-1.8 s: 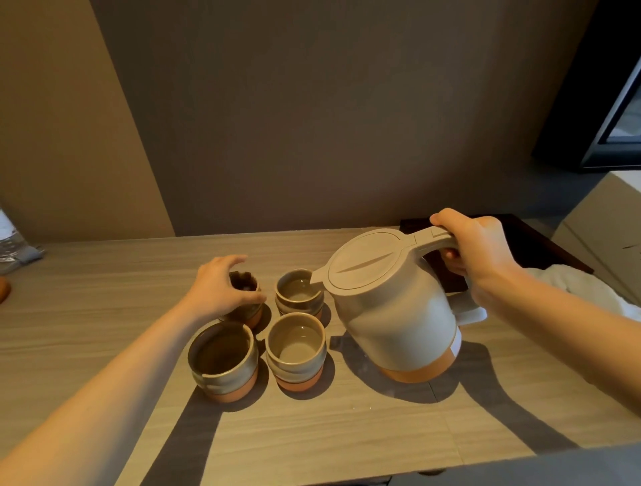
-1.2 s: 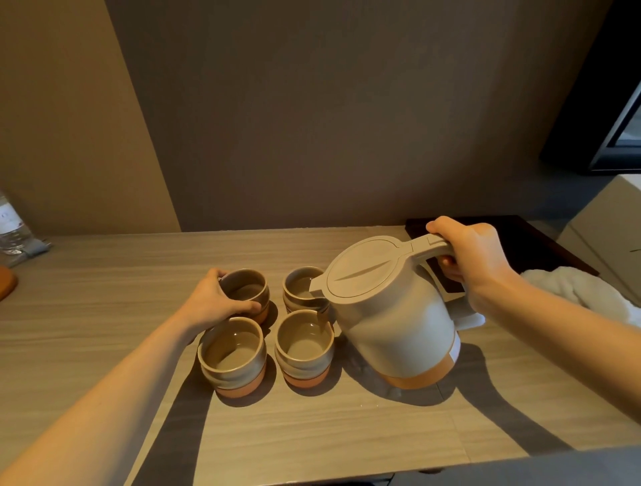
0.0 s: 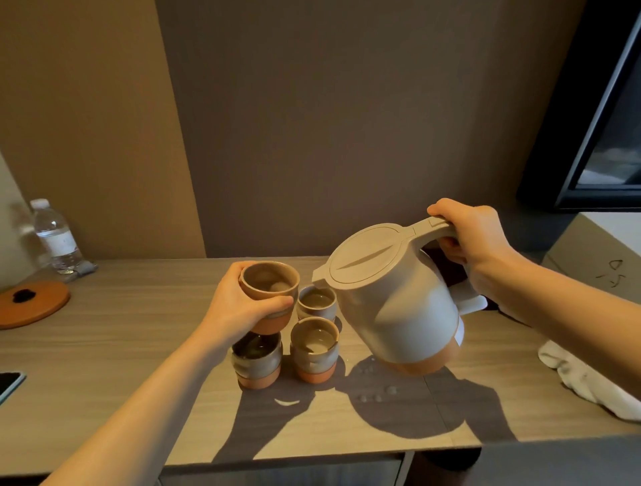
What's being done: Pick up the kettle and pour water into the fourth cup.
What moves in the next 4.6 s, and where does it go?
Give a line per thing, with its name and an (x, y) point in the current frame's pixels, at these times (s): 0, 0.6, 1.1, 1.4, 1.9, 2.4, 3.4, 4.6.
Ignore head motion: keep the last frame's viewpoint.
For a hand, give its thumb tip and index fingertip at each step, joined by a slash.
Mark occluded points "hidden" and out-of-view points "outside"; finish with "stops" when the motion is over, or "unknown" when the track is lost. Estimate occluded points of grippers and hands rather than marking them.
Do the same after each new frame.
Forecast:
grey kettle with orange base: (394, 300) (400, 307) (408, 312) (410, 314) (416, 314) (416, 314) (417, 319) (416, 328)
ceramic cup with terracotta base: (269, 296) (302, 309) (308, 317) (312, 322) (318, 329) (318, 337) (320, 356) (322, 370)
left hand: (295, 298)/(265, 262) (325, 340)/(308, 287) (335, 349)/(315, 291) (340, 354)/(318, 296) (350, 359)/(319, 300) (351, 365)/(315, 309) (356, 380)/(317, 322) (357, 392)/(319, 333)
right hand: (428, 206)/(426, 227) (411, 210)/(421, 239) (405, 213)/(415, 244) (403, 216)/(417, 246) (401, 216)/(413, 248) (393, 216)/(410, 247) (386, 216)/(410, 249) (378, 232)/(413, 261)

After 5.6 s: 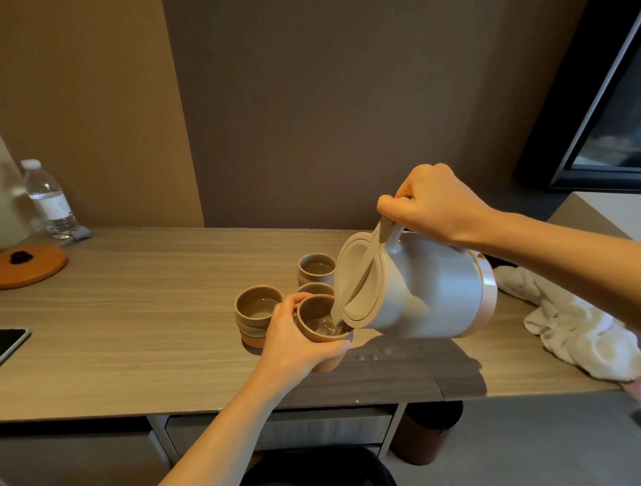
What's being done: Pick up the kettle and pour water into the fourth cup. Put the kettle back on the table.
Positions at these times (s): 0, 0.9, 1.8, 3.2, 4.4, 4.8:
grey kettle with orange base: (415, 285) (414, 283) (409, 280) (388, 265) (395, 274) (404, 276)
ceramic cup with terracotta base: (322, 330) (324, 330) (315, 317) (264, 248) (267, 274) (267, 274)
left hand: (356, 347)/(317, 296) (356, 347)/(317, 296) (349, 335)/(307, 285) (283, 247)/(252, 225) (323, 231)/(295, 205) (367, 234)/(343, 233)
right hand: (378, 196)/(414, 222) (373, 195)/(413, 219) (392, 187)/(421, 218) (426, 194)/(425, 210) (439, 209)/(436, 226) (453, 217)/(446, 231)

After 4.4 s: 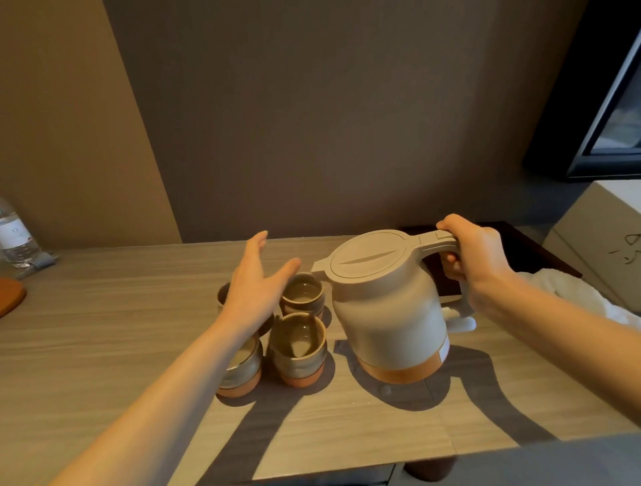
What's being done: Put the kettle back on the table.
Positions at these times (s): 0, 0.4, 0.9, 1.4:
left hand: (299, 256)/(265, 224) (352, 258)/(326, 253) (369, 253)/(343, 249) (375, 266)/(337, 252)
right hand: (440, 222)/(437, 246) (457, 231)/(449, 249) (447, 243)/(443, 257) (441, 255)/(437, 268)

